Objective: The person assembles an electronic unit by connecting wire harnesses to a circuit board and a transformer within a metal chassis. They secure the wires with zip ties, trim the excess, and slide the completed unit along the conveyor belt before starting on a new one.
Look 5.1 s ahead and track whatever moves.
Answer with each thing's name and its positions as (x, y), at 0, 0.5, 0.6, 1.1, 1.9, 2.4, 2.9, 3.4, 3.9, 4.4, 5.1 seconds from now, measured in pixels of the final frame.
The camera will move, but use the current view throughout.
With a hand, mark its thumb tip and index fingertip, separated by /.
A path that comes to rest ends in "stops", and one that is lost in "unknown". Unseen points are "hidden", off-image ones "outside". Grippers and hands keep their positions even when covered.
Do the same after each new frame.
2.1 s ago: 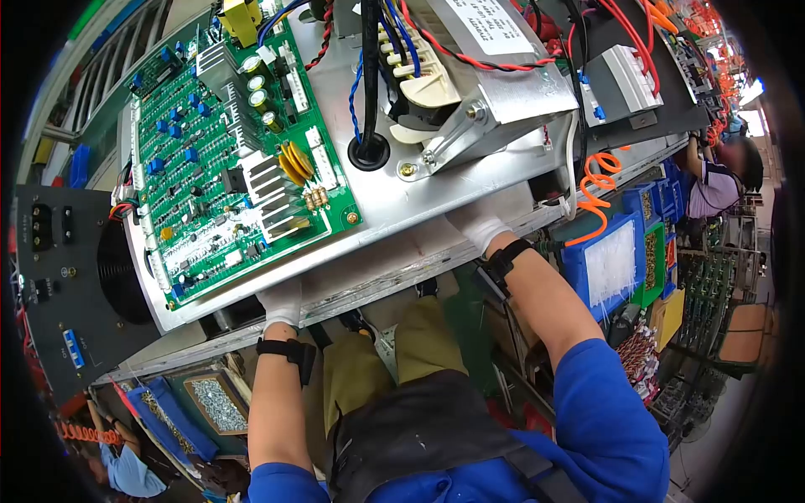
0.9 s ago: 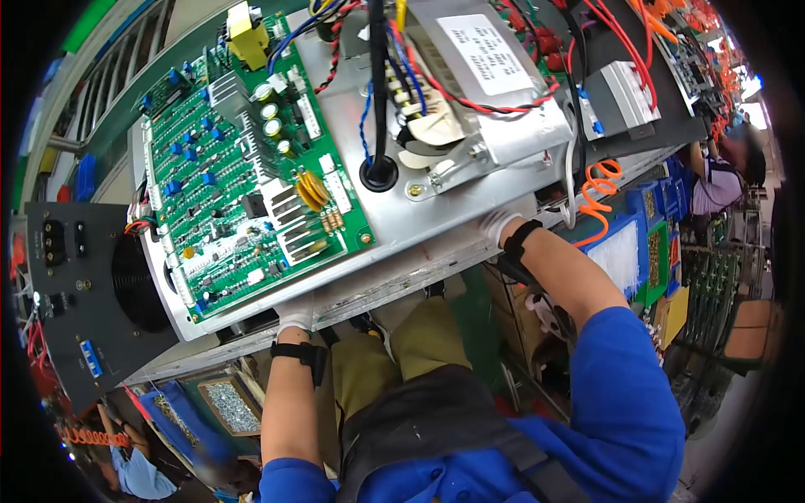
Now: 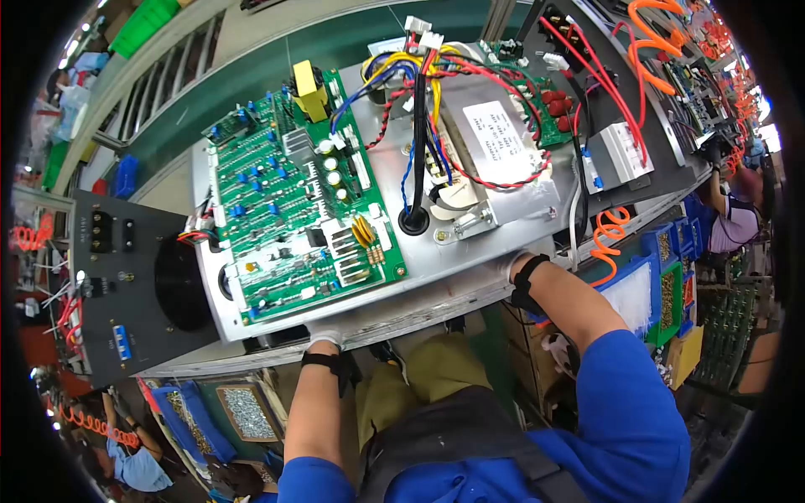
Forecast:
metal chassis with circuit boards and transformer: (409, 201) (411, 201) (409, 204) (253, 238) stops
white sleeved cable: (575, 220) (575, 220) (575, 220) (575, 220) (575, 220) (575, 220) (575, 220) (424, 290) (391, 284) (377, 116) (307, 72)
yellow and blue wire harness: (409, 69) (409, 69) (409, 69) (409, 69) (409, 69) (409, 69) (409, 69) (409, 69) (409, 69) (356, 116) (287, 192)
left hand: (346, 294)/(331, 279) (339, 290)/(328, 279) (337, 291)/(326, 279) (377, 307)/(366, 298) (360, 355)/(358, 352) (208, 463)/(209, 462) (211, 424)/(215, 418) (451, 372)/(448, 339) (299, 397)/(297, 361) (229, 42)/(234, 40) (158, 82)/(174, 55)
right hand: (473, 238)/(474, 222) (467, 239)/(467, 226) (466, 238)/(466, 226) (477, 277)/(479, 257) (531, 345)/(527, 341) (450, 360)/(449, 350) (473, 398)/(501, 363) (427, 408)/(438, 392) (538, 387)/(553, 343) unknown

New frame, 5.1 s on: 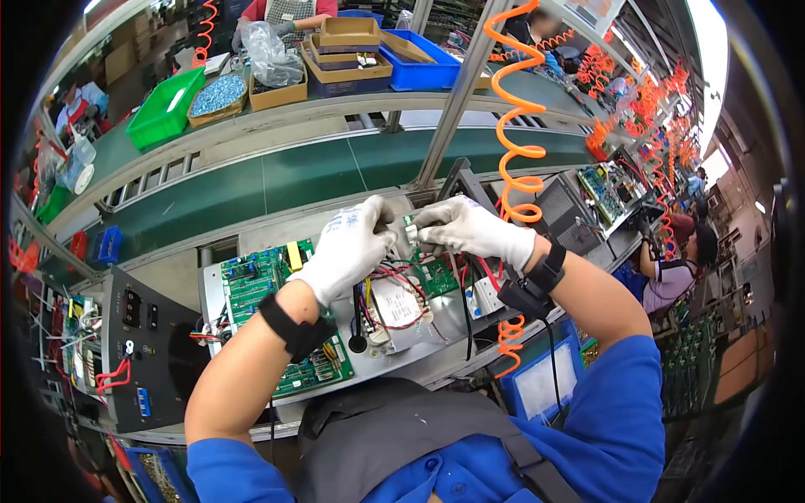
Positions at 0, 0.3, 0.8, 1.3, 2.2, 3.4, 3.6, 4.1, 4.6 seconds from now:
white sleeved cable: (410, 235) (428, 239) (463, 266) (474, 268) (468, 275) (453, 247) stops
yellow and blue wire harness: (369, 289) (365, 286) (345, 308) (349, 311) (356, 311) (355, 284) (355, 284) (370, 285) (394, 344)
left hand: (397, 238)/(388, 221) (383, 262)/(380, 251) (336, 320)/(341, 300) (333, 310)/(342, 294) (334, 305)/(344, 285) (429, 249)/(423, 240) (424, 192)/(400, 191) (387, 346)/(381, 301) (359, 344)/(369, 310)
right hand: (416, 235)/(407, 230) (436, 238)/(435, 232) (441, 243)/(435, 241) (442, 245)/(437, 243) (435, 249)/(431, 247) (531, 279)/(528, 261) (531, 289)/(536, 262) (387, 303)/(388, 290) (474, 412)/(463, 405)

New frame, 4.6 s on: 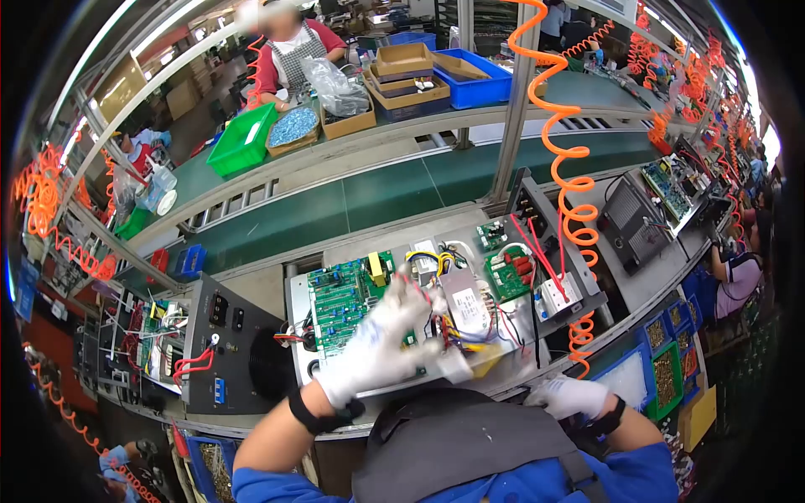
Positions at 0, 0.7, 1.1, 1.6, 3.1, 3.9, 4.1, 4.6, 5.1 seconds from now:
red and black twisted wire with connector: (461, 263) (461, 263) (461, 263) (461, 263) (448, 186) (468, 257) (480, 259) (467, 288) (464, 293)
yellow and blue wire harness: (468, 350) (460, 366) (470, 364) (459, 372) stops
white transformer lead with connector: hidden hidden (413, 232) (428, 229) (408, 226) (425, 223) (416, 214) (399, 210) (398, 210)
left hand: (427, 337)/(437, 306) (404, 248)/(415, 247) (418, 240)/(418, 223) (426, 238)/(430, 237) (403, 224)/(402, 226) (429, 237)/(435, 237) (436, 246)/(451, 238) (418, 223)/(413, 227) (418, 221)/(417, 225)
right hand: (537, 416)/(528, 409) (459, 419)/(454, 404) (515, 400)/(497, 384) (481, 218)/(478, 204) (478, 133)/(467, 134) (491, 212)/(485, 207) (505, 222)/(507, 220) (511, 227)/(513, 227) (511, 229)/(513, 226)

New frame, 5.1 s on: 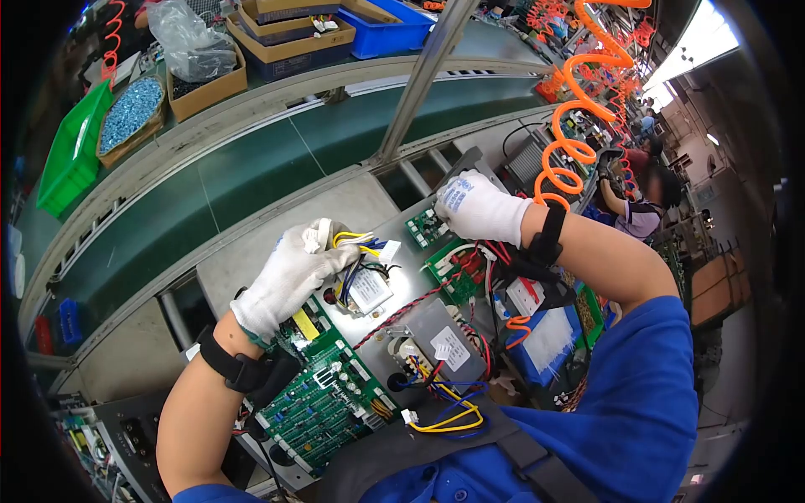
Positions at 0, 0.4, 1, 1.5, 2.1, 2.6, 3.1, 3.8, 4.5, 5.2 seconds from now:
red and black twisted wire with connector: (409, 307) (407, 307) (407, 295) (440, 280) (429, 282) stops
red wire lead with white connector: hidden hidden (478, 363) (478, 363) (478, 363) (505, 352) (546, 293) (533, 244) (489, 308) (495, 328)
white transformer lead with connector: (318, 235) (318, 237) (323, 239) (313, 248) hidden hidden hidden hidden (350, 310) (350, 310)
left hand: (357, 250)/(352, 252) (356, 254)/(349, 256) (364, 256)/(359, 249) (292, 269)/(291, 264) (398, 295)/(409, 263) (421, 292)/(413, 266) (572, 323)/(570, 264) (439, 271)/(446, 249) (210, 343)/(206, 297) (193, 384)/(202, 347)
right hand: (454, 222)/(454, 216) (458, 217)/(455, 213) (449, 214)/(445, 205) (473, 224)/(464, 206) (513, 297)/(493, 282) (513, 325)/(509, 323) (566, 328)/(540, 317) (568, 269)/(559, 281) (485, 291)/(488, 285) (461, 278)/(460, 283)

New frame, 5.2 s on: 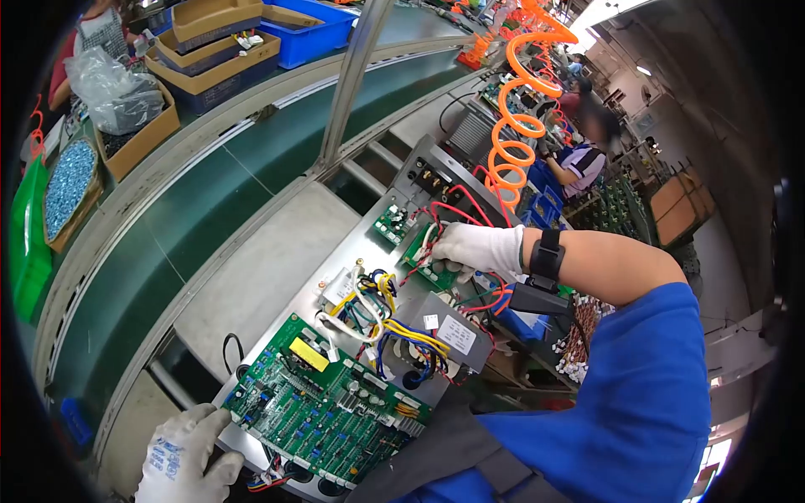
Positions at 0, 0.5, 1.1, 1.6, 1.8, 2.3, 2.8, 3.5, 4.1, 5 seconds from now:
red and black twisted wire with connector: (410, 273) (410, 273) (408, 244) (389, 246) (387, 245) (388, 246) (391, 243) (413, 274) (421, 275) hidden
red wire lead with white connector: (484, 302) (477, 304) (473, 310) (481, 306) (485, 304) (489, 304) (476, 296) (473, 287) stops
white transformer lead with connector: (355, 329) hidden hidden hidden hidden hidden hidden hidden hidden (349, 278)
left hand: (230, 457)/(222, 417) (360, 306)/(358, 289) (397, 279)/(383, 272) (375, 300)/(378, 290) (368, 302)/(371, 291) (365, 305)/(370, 291) (383, 285)/(371, 282) (416, 250)/(405, 252) (421, 255)/(419, 256) (330, 269)/(308, 258)
right hand: (441, 264)/(441, 269) (431, 258)/(432, 272) (434, 259)/(440, 275) (431, 253)/(437, 273) (429, 255)/(436, 275) (422, 255)/(435, 275) (495, 270)/(488, 263) (535, 245)/(533, 217) (537, 237)/(536, 218) (418, 282)/(392, 276)

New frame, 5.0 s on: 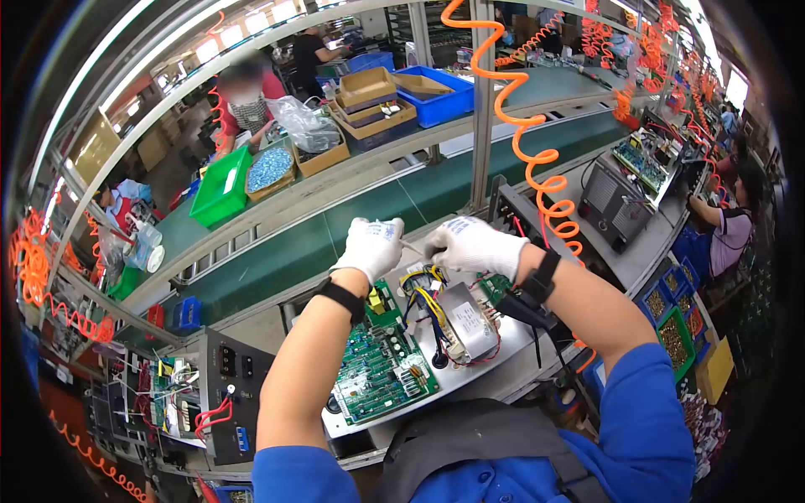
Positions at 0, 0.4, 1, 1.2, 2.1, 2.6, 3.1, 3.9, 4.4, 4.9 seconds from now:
green wire with white connector: (415, 251) (404, 255) (422, 216) (424, 217) (439, 204) (457, 213) (467, 233) (462, 272) stops
white transformer lead with connector: (405, 249) (397, 251) (404, 260) (399, 269) stops
left hand: (401, 245)/(394, 238) (388, 255)/(387, 250) (384, 267)/(385, 252) (401, 216)/(400, 194) (444, 212)/(439, 191) (441, 219)/(439, 230) (457, 241)/(450, 237) (332, 369)/(336, 357) (329, 383)/(333, 373) (328, 381)/(331, 371)
right hand: (442, 261)/(430, 255) (427, 283)/(422, 276) (416, 215)/(419, 208) (424, 206)/(424, 200) (430, 173)/(425, 178) (479, 210)/(482, 205) (496, 242)/(494, 235) (493, 278)/(498, 273) stops

